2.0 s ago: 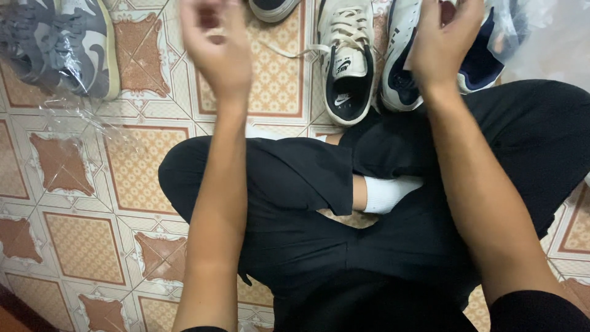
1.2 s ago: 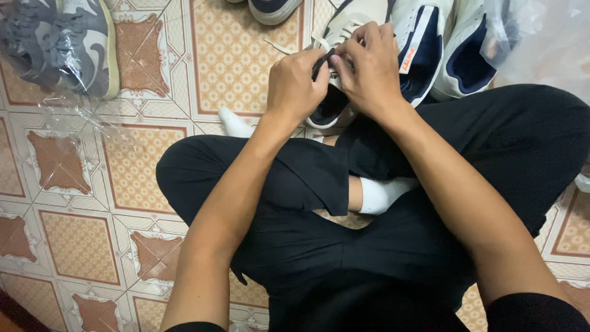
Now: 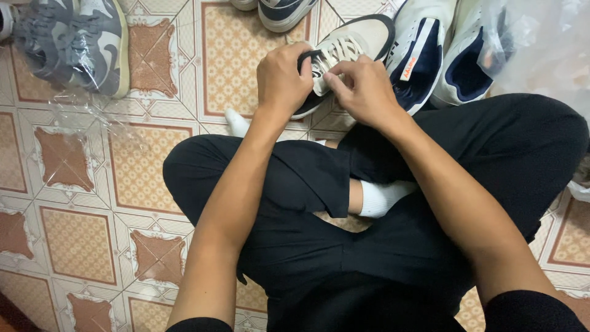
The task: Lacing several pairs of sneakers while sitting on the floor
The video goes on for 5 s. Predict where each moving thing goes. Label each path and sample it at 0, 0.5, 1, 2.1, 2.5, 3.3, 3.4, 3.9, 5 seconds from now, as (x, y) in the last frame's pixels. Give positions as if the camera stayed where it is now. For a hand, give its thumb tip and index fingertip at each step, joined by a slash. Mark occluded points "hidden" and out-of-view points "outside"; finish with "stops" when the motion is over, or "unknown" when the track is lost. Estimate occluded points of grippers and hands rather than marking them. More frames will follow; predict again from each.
left hand: (305, 59)/(311, 55) (307, 57)/(313, 51) (312, 67)/(317, 58) (327, 78)/(333, 66) (323, 64)/(325, 64) (331, 69)/(314, 80) (334, 68)/(319, 83) (324, 53)/(311, 81) (268, 71)/(267, 77)
right hand: (325, 78)/(329, 85) (332, 77)/(336, 89) (333, 72)/(335, 72) (343, 67)/(342, 71) (334, 99)/(352, 92) (339, 76)/(357, 76) (342, 76)/(355, 73) (354, 70)/(365, 68) (360, 67)/(362, 51)

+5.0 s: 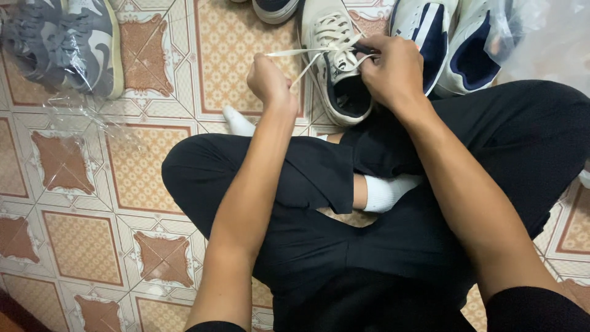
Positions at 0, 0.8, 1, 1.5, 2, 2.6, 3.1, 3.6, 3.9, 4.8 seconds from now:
cream and black Nike sneaker with laces: (336, 53) (338, 54) (335, 54) (331, 54) (333, 53) (340, 57) (352, 61) (342, 35) (327, 43) (304, 67)
left hand: (263, 64)/(263, 70) (214, 50)/(225, 59) (148, 45)/(173, 48) (198, 7)/(202, 11) (321, 67)/(316, 71) (323, 67)/(322, 58) (333, 77)/(334, 70) (302, 59)/(300, 45) (332, 71)/(293, 33) (301, 70)/(312, 32)
right hand: (359, 56)/(360, 39) (368, 54)/(359, 30) (361, 34)/(359, 43) outside (331, 57)/(329, 45) (343, 61)/(338, 46) (342, 67)/(360, 66) (341, 49)/(347, 65) (338, 43)/(342, 64) (319, 68)/(326, 86)

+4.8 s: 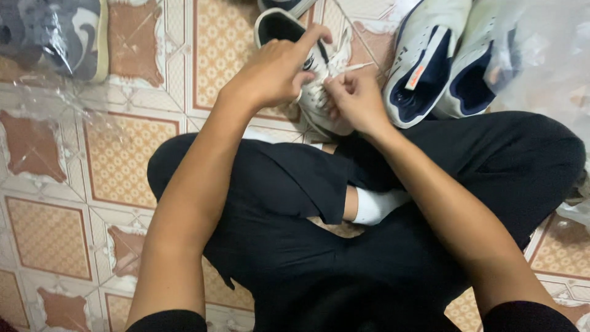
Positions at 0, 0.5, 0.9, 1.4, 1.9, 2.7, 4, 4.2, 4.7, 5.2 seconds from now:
cream and black Nike sneaker with laces: (312, 77) (304, 80) (305, 82) (308, 81) (315, 74) (310, 70) (324, 67) (321, 70) (319, 85) (316, 86)
left hand: (307, 80)/(323, 44) (307, 82)/(311, 48) (306, 85)/(309, 52) (306, 87)/(311, 52) (310, 86)/(314, 54) (311, 89)/(321, 47) (320, 90)/(326, 36) (317, 92)/(315, 9) (295, 109)/(319, 27) (292, 105)/(326, 30)
right hand: (324, 79)/(330, 97) (323, 80)/(328, 79) (320, 80)/(328, 79) (313, 95)/(328, 85) (343, 71)/(345, 64) (326, 80)/(329, 78) (341, 68)/(340, 59) (340, 65)/(342, 54) (348, 62)/(357, 38) (327, 83)/(331, 78)

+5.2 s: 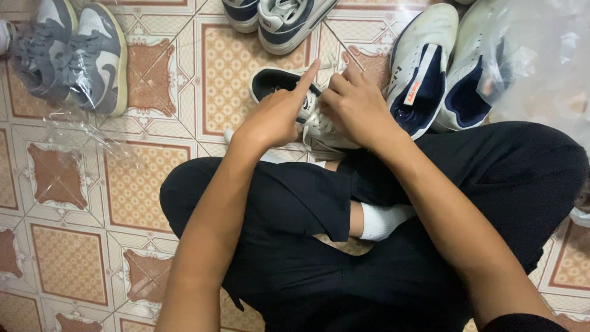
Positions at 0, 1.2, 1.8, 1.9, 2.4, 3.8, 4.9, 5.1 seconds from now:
left hand: (290, 129)/(317, 60) (290, 128)/(308, 119) (301, 144)/(310, 126) (301, 144)/(311, 126) (311, 144)/(310, 126) (307, 115)/(302, 88) (312, 100)/(312, 87) (308, 100)/(312, 89)
right hand: (322, 107)/(326, 102) (324, 104)/(328, 99) (325, 102)/(330, 96) (325, 100)/(329, 96) (324, 96)/(327, 96) (318, 125)/(323, 125) (305, 131)/(314, 140) (302, 153)/(316, 158)

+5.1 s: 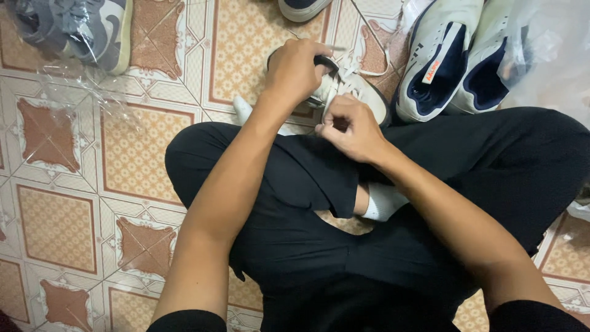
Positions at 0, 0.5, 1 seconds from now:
left hand: (326, 68)/(332, 57) (319, 68)/(328, 57) (312, 69)/(327, 59)
right hand: (317, 122)/(331, 128) (306, 158)/(312, 152) (300, 190)/(306, 176)

